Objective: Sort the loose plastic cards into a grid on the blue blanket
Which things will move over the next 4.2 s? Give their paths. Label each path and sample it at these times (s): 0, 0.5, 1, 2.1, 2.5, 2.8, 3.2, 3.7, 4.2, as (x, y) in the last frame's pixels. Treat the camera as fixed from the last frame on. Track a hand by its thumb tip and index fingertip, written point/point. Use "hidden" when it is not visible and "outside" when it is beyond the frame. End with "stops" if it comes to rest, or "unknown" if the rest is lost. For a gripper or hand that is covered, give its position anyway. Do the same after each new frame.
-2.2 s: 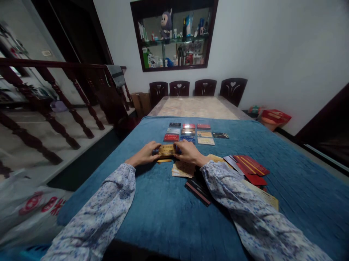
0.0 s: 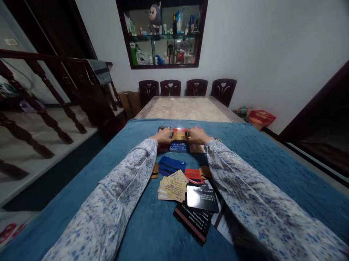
left hand: (172, 141)/(173, 136) (174, 141)/(174, 138) (172, 141)/(173, 139) (171, 141)/(175, 136) (171, 137)/(172, 137) (167, 139)/(167, 141) (154, 147)/(157, 150) (140, 161)/(143, 163) (138, 177)/(141, 174)
right hand: (187, 140)/(186, 137) (187, 140)/(186, 138) (186, 141)/(184, 139) (186, 142)/(184, 137) (185, 136)/(185, 135) (184, 135)/(182, 138) (175, 144)/(171, 143) (163, 156)/(162, 158) (157, 177)/(156, 169)

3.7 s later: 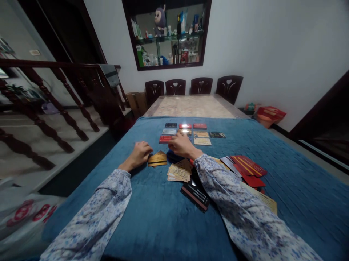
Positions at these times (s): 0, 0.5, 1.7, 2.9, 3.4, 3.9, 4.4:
left hand: (150, 152)/(153, 154) (150, 165)/(152, 162) (150, 166)/(153, 162) (147, 153)/(150, 154) (147, 156)/(152, 151) (149, 159)/(153, 151) (149, 159)/(152, 147)
right hand: (171, 147)/(169, 149) (166, 165)/(164, 159) (167, 164)/(165, 161) (164, 150)/(164, 153) (167, 152)/(161, 149) (168, 153)/(162, 147) (166, 154)/(162, 145)

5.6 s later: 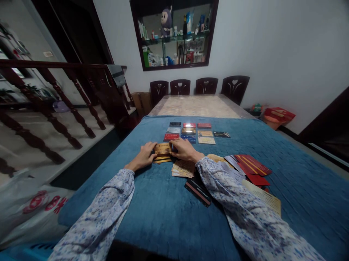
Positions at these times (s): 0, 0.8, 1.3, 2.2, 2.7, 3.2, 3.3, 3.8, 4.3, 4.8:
gold plastic card: (163, 149) (173, 141) (183, 134) (189, 128) (189, 128) stops
left hand: (155, 154)/(158, 145) (164, 146)/(169, 140) (176, 139)/(177, 135) (181, 132)/(183, 129) (182, 133)/(184, 130) (182, 133)/(184, 130) (182, 133)/(184, 130) (181, 133)/(183, 129) (177, 131)/(179, 130) (170, 136)/(170, 138)
right hand: (171, 153)/(170, 147) (180, 146)/(181, 142) (189, 139)/(189, 137) (193, 133)/(194, 130) (193, 134)/(194, 133) (195, 135)/(193, 133) (195, 135)/(193, 133) (196, 136)/(193, 130) (196, 129)/(192, 128) (187, 134)/(184, 137)

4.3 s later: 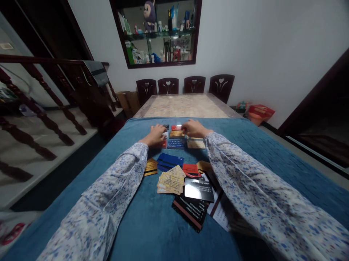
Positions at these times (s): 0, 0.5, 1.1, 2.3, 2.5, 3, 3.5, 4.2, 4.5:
gold plastic card: (151, 166) (151, 166) (151, 166) (145, 170) (144, 171) (143, 168) (144, 165) (144, 163) (144, 163)
left hand: (164, 136)/(166, 134) (156, 143)/(157, 145) (139, 161)/(140, 163) (138, 180)/(141, 174) (137, 179)/(140, 175) (135, 172)/(137, 174) (134, 169)/(138, 168) (137, 168)/(139, 160) (137, 168)/(141, 158)
right hand: (185, 133)/(181, 132) (175, 140)/(172, 143) (163, 156)/(160, 157) (155, 176)/(153, 171) (154, 175)/(153, 172) (152, 166)/(152, 168) (155, 162)/(150, 158) (157, 165)/(150, 155) (156, 164)/(150, 154)

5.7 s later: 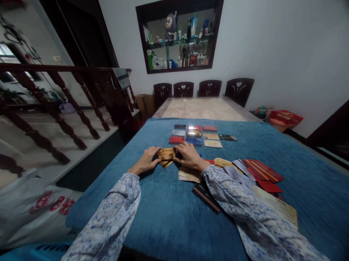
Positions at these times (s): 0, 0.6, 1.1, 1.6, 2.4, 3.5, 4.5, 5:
gold plastic card: (166, 154) (168, 153) (176, 147) (185, 140) (194, 131) stops
left hand: (159, 160)/(162, 150) (161, 158)/(164, 151) (167, 152)/(171, 145) (178, 144)/(181, 139) (187, 136)/(188, 131) (187, 135)/(188, 132) (187, 136)/(187, 132) (181, 135)/(183, 131)
right hand: (175, 159)/(173, 151) (175, 158)/(175, 150) (183, 152)/(182, 146) (192, 145)/(189, 139) (201, 136)/(200, 133) (201, 136)/(199, 134) (200, 137)/(198, 133) (202, 132)/(200, 130)

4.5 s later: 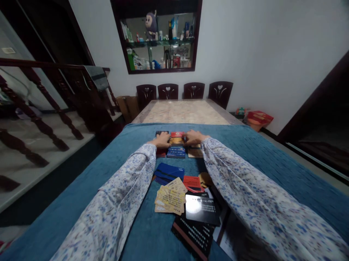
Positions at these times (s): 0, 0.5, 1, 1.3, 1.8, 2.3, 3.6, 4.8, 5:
gold plastic card: (154, 178) (154, 178) (154, 178) (154, 178) (154, 178) (146, 178) (140, 177) (140, 173) (141, 172)
left hand: (170, 146)/(171, 140) (163, 145)/(165, 140) (151, 154)/(153, 152) (141, 163)/(144, 161) (136, 177)/(139, 175) (139, 194)/(135, 188) (126, 186)/(133, 185) (130, 184)/(135, 174) (130, 185)/(135, 173)
right hand: (184, 146)/(183, 141) (186, 141)/(183, 138) (177, 148)/(174, 150) (168, 155)/(165, 156) (159, 171)/(154, 168) (155, 180)/(149, 174) (146, 172)/(146, 173) (152, 178)/(146, 165) (152, 178)/(147, 165)

